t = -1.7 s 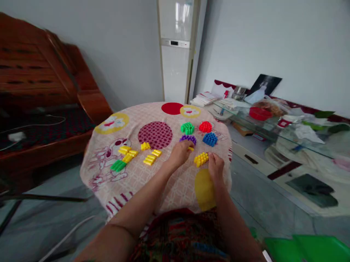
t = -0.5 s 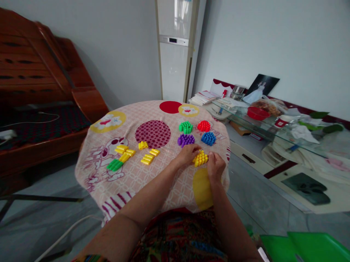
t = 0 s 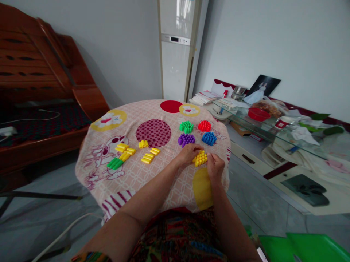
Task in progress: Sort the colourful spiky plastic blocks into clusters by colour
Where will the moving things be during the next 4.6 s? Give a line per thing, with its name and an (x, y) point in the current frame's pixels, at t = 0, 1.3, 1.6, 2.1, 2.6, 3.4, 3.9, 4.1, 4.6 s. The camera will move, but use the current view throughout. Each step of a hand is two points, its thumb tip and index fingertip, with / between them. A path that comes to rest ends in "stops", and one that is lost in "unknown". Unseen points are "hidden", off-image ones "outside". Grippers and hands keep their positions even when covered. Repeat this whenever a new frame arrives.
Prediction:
yellow plastic block: (143, 144) (143, 142) (153, 143) (187, 157) (187, 157) (193, 155) (194, 154) (194, 155) hidden
left hand: (198, 152)/(204, 150) (146, 141)/(145, 138) (152, 142)/(153, 140) (185, 157)/(191, 154) (185, 161)/(191, 155) (189, 159)/(197, 149) (189, 159)/(197, 153) (189, 160)/(197, 154) (165, 145)/(166, 139)

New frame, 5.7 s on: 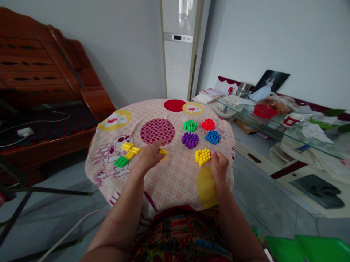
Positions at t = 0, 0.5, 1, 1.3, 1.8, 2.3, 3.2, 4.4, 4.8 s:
yellow plastic block: (172, 158) (194, 156) stops
yellow plastic block: (163, 151) (158, 152) (158, 152) (158, 152) (158, 152) (172, 153) (174, 157) stops
green plastic block: (121, 162) (121, 162) (121, 162) (121, 162) (136, 163) (145, 162) (153, 153) (180, 126) (185, 124)
yellow plastic block: (135, 150) (135, 150) (135, 150) (139, 149) (146, 148) (163, 150) (170, 150) stops
yellow plastic block: (127, 146) (127, 146) (127, 146) (133, 146) (140, 146) (160, 152) (164, 149) stops
yellow plastic block: (130, 155) (130, 155) (130, 155) (135, 156) (144, 157) (152, 158) (162, 155) stops
left hand: (163, 154)/(165, 145) (193, 152)/(193, 154) (181, 149)/(182, 144) (139, 142)/(137, 138) (143, 149)/(146, 143) (154, 148)/(158, 141) (157, 149)/(159, 146) (180, 127)/(181, 125) (183, 125)/(183, 123)
right hand: (214, 153)/(211, 160) (214, 153)/(212, 160) (214, 153)/(211, 159) (214, 153)/(211, 159) (214, 153)/(211, 160) (213, 153)/(211, 160) (215, 153)/(211, 158) (206, 154)/(203, 153) (216, 150)/(213, 154)

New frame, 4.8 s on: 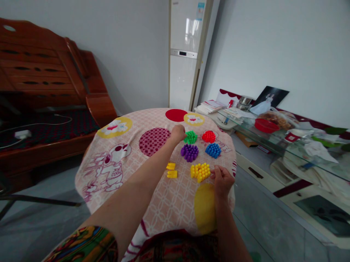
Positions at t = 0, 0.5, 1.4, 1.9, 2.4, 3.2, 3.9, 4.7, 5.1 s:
yellow plastic block: (171, 166) (171, 166) (172, 166) (186, 163) (196, 177) (194, 177) hidden hidden hidden
yellow plastic block: (159, 170) (159, 170) (159, 170) (159, 170) (159, 170) (159, 169) (197, 170) (202, 182) (200, 183)
left hand: (183, 136)/(184, 134) (184, 134)/(185, 133) (170, 169)/(175, 166) (185, 164)/(190, 161) (194, 178)/(199, 177) (161, 166)/(161, 164) (197, 171)/(195, 169) (204, 186)/(205, 178) (198, 182)/(204, 177)
right hand: (217, 166)/(213, 170) (216, 167)/(212, 171) (216, 167)/(213, 169) (216, 168)/(212, 170) (216, 167)/(212, 170) (216, 168)/(212, 171) (210, 169)/(207, 167) (205, 182)/(206, 178) (202, 186)/(205, 184)

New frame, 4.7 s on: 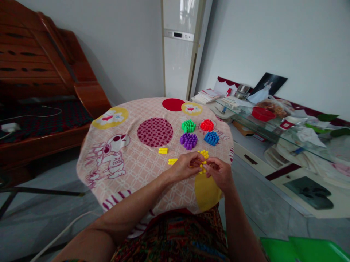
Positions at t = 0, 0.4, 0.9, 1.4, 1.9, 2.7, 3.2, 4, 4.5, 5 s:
yellow plastic block: (173, 162) (173, 162) (173, 162) (173, 162) (173, 162) (173, 162) (173, 162) (183, 158) (189, 157) (191, 160)
yellow plastic block: (163, 151) (163, 151) (163, 151) (163, 150) (186, 153) (197, 159) hidden hidden hidden hidden
left hand: (203, 169)/(204, 163) (198, 167)/(203, 163) (194, 166)/(203, 155) (164, 151)/(168, 147) (184, 157)/(186, 153) (197, 164)/(198, 158) (183, 152)/(184, 150) (181, 157)/(183, 156) (186, 153)/(189, 154) (187, 155)/(188, 149)
right hand: (204, 167)/(204, 163) (201, 171)/(204, 169) (200, 170)/(205, 169) (209, 167)/(208, 169) (210, 167)/(208, 166) (207, 170)/(207, 159) (209, 166)/(209, 160) (215, 164)/(212, 160) (214, 165)/(211, 160) (219, 160)/(218, 156)

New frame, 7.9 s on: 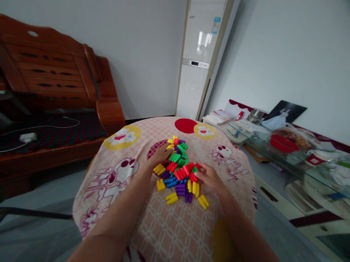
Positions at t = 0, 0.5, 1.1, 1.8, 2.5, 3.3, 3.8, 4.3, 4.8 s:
cluster of red blocks: (183, 172) (173, 177) hidden hidden hidden hidden hidden hidden hidden
green plastic block: hidden hidden hidden hidden hidden hidden (191, 149) (194, 142) (192, 143)
left hand: (173, 148)/(173, 145) (193, 163)/(195, 152) (169, 162)/(180, 153) (155, 139)/(155, 138) (164, 150)/(167, 146) (165, 145)/(168, 143) stops
right hand: (195, 173)/(194, 163) (204, 177)/(201, 170) (197, 151)/(196, 148) (177, 163)/(173, 161) (196, 175)/(196, 166) (181, 152)/(184, 151) (193, 146)/(191, 144) (195, 144)/(196, 140) (183, 148)/(186, 150)

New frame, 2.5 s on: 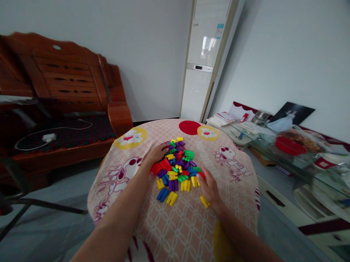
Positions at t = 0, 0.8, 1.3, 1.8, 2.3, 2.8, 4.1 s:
green plastic block: hidden hidden (194, 149) (197, 142) (196, 143) hidden (195, 144)
green plastic block: hidden hidden (187, 154) (187, 154) (186, 154) (193, 144) (194, 145)
right hand: (199, 174)/(199, 165) (185, 152)/(188, 151) (196, 147)/(195, 145) (198, 144)/(199, 141) (186, 148)/(189, 150) (190, 146)/(191, 142) (196, 140)/(193, 138)

